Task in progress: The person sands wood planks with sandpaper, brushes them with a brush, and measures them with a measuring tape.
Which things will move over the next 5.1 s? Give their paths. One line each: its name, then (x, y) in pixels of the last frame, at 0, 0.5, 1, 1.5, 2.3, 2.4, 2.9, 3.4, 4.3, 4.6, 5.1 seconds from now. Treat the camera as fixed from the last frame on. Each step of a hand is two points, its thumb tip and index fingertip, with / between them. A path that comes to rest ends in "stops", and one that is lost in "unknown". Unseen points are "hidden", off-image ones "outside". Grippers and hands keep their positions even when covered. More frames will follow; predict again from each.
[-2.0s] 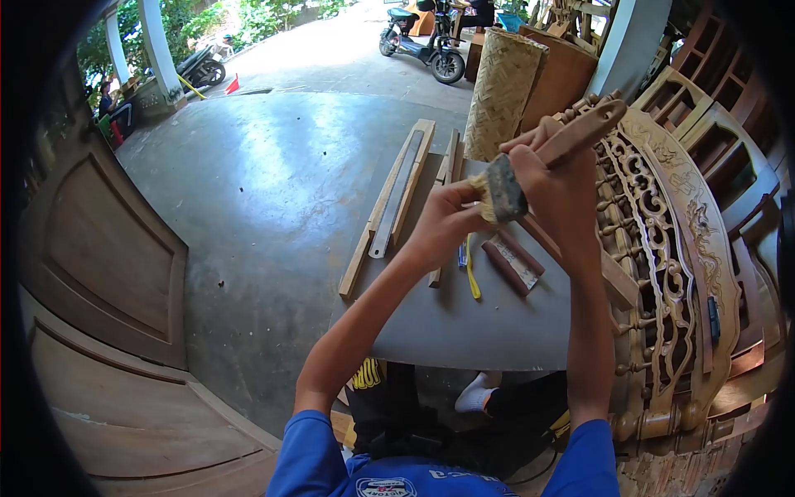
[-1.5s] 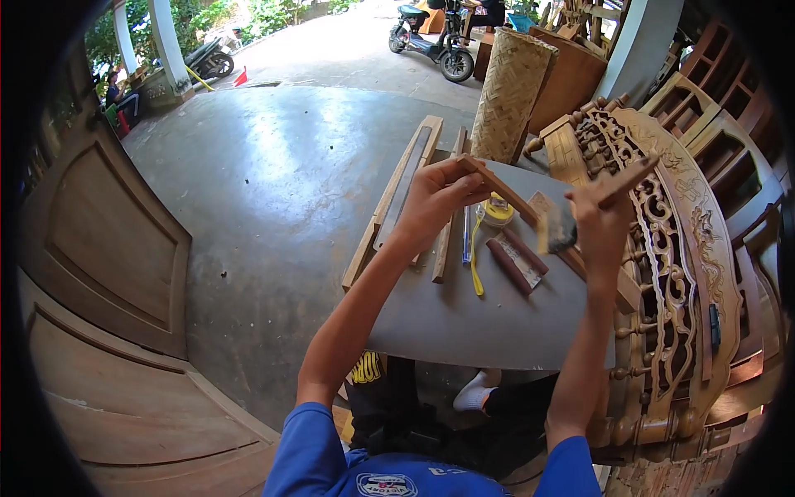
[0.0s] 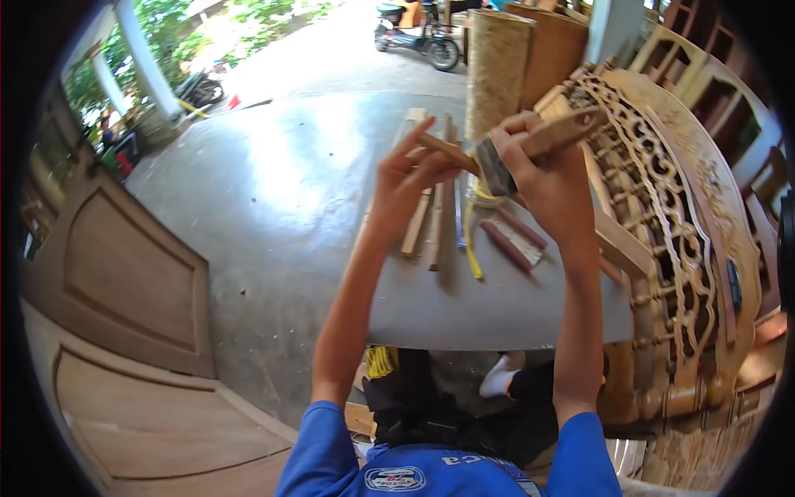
thin reddish wooden strip: (465, 162) (505, 188) (532, 208) (527, 208) (611, 188) (608, 186) (585, 176) (577, 157) (581, 178) (585, 180) (591, 178)
wooden-handled paintbrush: (528, 147) (482, 117) (652, 285) (617, 297) (727, 137) (709, 111) (680, 103) (642, 207) (650, 291) (649, 285) (653, 219)
left hand: (439, 154)/(430, 121) (432, 159)/(438, 141) (419, 144)/(420, 123) (416, 137)/(403, 113) (533, 43)/outside (533, 42)/outside (505, 51)/(499, 15) (511, 58)/(510, 21) (502, 60)/(491, 29) (520, 58)/(496, 32) (520, 50)/(505, 19)
right hand: (498, 135)/(498, 138) (466, 95)/(466, 113) (652, 268)/(651, 275) (604, 297)/(610, 285) (683, 75)/(668, 54) (671, 89)/(656, 57) (658, 62)/(664, 65) (621, 190)/(623, 192) (646, 277)/(647, 286) (643, 275)/(644, 283) (647, 195)/(650, 211)

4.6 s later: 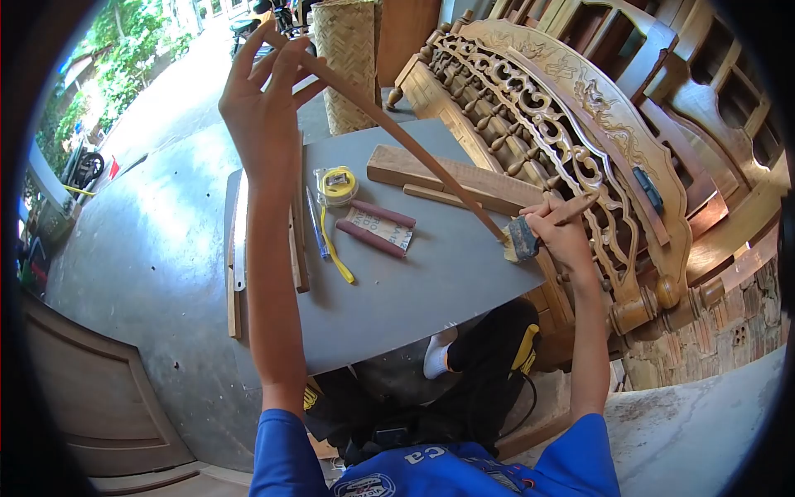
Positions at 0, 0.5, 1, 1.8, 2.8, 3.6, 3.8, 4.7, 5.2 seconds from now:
thin reddish wooden strip: (412, 145) (414, 143) (354, 127) (356, 143) (331, 140) (316, 47) (346, 39) (593, 154) (540, 132)
wooden-handled paintbrush: (544, 225) (513, 159) outside (532, 227) (469, 147) (491, 254) (467, 231) (455, 240) (455, 240)
maroon sandpaper sheet: (376, 229) (376, 229) (376, 229) (376, 229) (376, 229) (376, 229) (376, 229) (384, 204) (414, 271)
left hand: (294, 46)/(275, 28) (282, 38)/(276, 10) (254, 34)/outside (239, 37)/(245, 17) (232, 38)/(235, 16) (82, 136)/(78, 137) (111, 110)/(108, 110) (376, 216)/(366, 204) (388, 257)/(407, 253)
right hand: (533, 217)/(537, 224) (497, 135)/(507, 151) outside (524, 215)/(531, 222) (469, 118)/(486, 133) (492, 225)/(519, 211) (475, 226)/(509, 210) (507, 197)/(509, 235) (470, 231)/(449, 247)

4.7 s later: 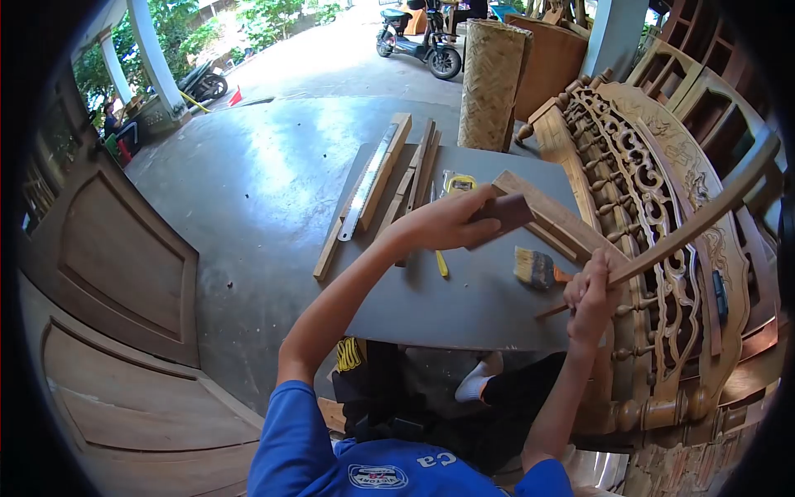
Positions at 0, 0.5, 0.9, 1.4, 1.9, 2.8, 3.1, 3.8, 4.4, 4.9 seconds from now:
thin reddish wooden strip: (681, 236) (645, 203) (578, 227) (667, 241) (603, 194) (541, 175) (552, 160) (562, 160) (559, 166) (574, 154)
maroon sandpaper sheet: (501, 220) (503, 285) (496, 293) (496, 295) (489, 299) (484, 305) (489, 303) (490, 302) (479, 304) (489, 299)
left hand: (493, 226)/(487, 213) (489, 264)/(505, 268) (491, 269)/(490, 265) (488, 288)/(489, 274) (487, 300)/(487, 268) stops
right hand: (602, 250)/(593, 285) (565, 267)/(542, 276) (518, 307)/(529, 310) (583, 278)/(554, 295) (518, 227)/(513, 264) (487, 226)/(490, 259) (501, 213)/(501, 247) (503, 213)/(501, 247) (486, 230)/(482, 263) (506, 212)/(501, 244)

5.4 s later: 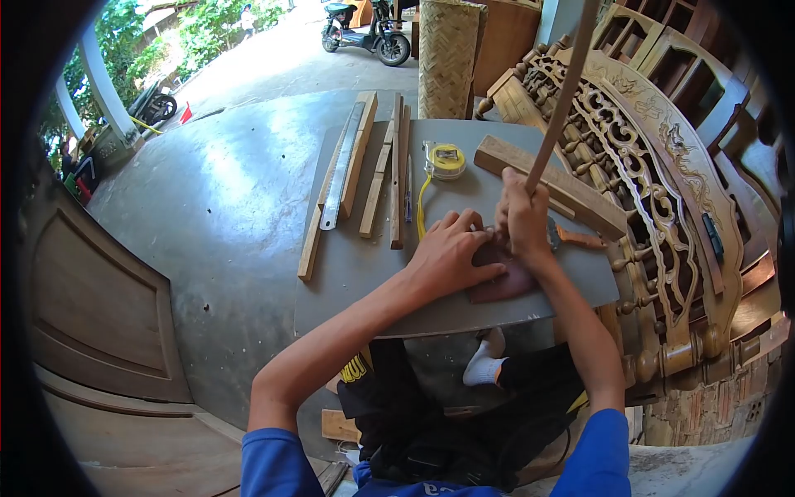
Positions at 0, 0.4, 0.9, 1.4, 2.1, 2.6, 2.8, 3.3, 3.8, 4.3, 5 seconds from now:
thin reddish wooden strip: (565, 99) (568, 82) (598, 161) (574, 165) (537, 149) (595, 149) (611, 175) (606, 336) (599, 329) (591, 338) (582, 315)
left hand: (498, 270)/(486, 241) (500, 269)/(489, 235) (503, 270)/(497, 254) (509, 259)/(502, 240) (498, 268)/(495, 259) (496, 247)/(494, 239) (493, 240)/(491, 234) (490, 275)/(484, 235) (491, 272)/(486, 233) (487, 271)/(482, 231) (484, 274)/(470, 229)
right hand: (510, 170)/(510, 206) (518, 156)/(517, 191) (567, 160)/(564, 180) (544, 167)/(538, 186) (526, 170)/(520, 188) (530, 179)/(532, 188) (530, 208)/(535, 206) (528, 284)/(539, 281) (519, 268)/(529, 266) (514, 273)/(526, 272) (510, 277)/(525, 279)

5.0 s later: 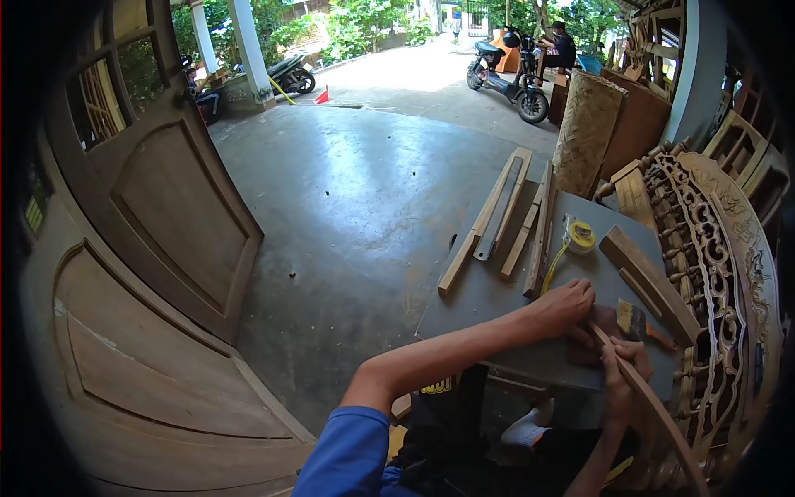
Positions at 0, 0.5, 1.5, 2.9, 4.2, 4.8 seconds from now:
thin reddish wooden strip: (646, 395) (688, 323) (692, 323) (697, 233) (606, 194) (538, 208)
maroon sandpaper sheet: (589, 338) (611, 340) (611, 340) (596, 326) (593, 329) (585, 322)
left hand: (582, 342)/(585, 302) (609, 338)/(618, 322) (609, 331)/(613, 331) (588, 335)/(592, 310) (588, 337)/(596, 317) (584, 336)/(591, 321)
right hand: (605, 349)/(615, 354) (659, 308)/(656, 322) (669, 304)/(657, 318) (614, 318)/(625, 310) (605, 323)/(617, 310) (601, 329)/(611, 312)

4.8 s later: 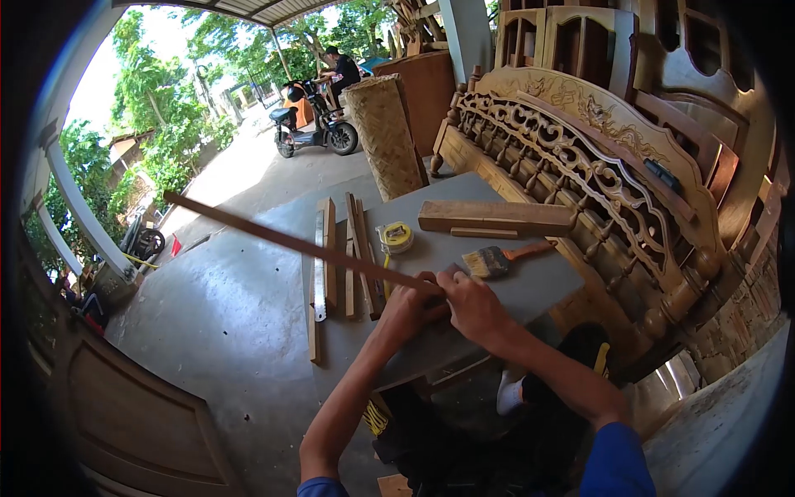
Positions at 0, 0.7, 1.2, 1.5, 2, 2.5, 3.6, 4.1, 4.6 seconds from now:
thin reddish wooden strip: (325, 255) (459, 187) (440, 212) (438, 209) (433, 199) (452, 340) (470, 351) (454, 357) (454, 357)
maroon sandpaper sheet: (441, 298) (455, 295) (407, 268) (419, 267) (426, 276) (417, 287) stops
yellow tape measure: (396, 237) (396, 237) (396, 237) (396, 237) (396, 237) (396, 237) (412, 138) (482, 287) (473, 337)
left hand: (447, 310)/(444, 294) (450, 308)/(439, 281) (409, 264)/(408, 255) (417, 265)/(405, 245) (413, 251)/(383, 231) (333, 371)/(327, 358) (350, 367)/(342, 350) (405, 336)/(424, 328) (430, 361)/(427, 359)
right hand: (454, 295)/(447, 278) (476, 261)/(483, 259) (471, 268)/(473, 263) (476, 262)/(471, 257) (477, 276)/(471, 262) (505, 301)/(494, 292) (434, 133)/(412, 124) (483, 321)/(472, 269) (483, 358)/(458, 322)

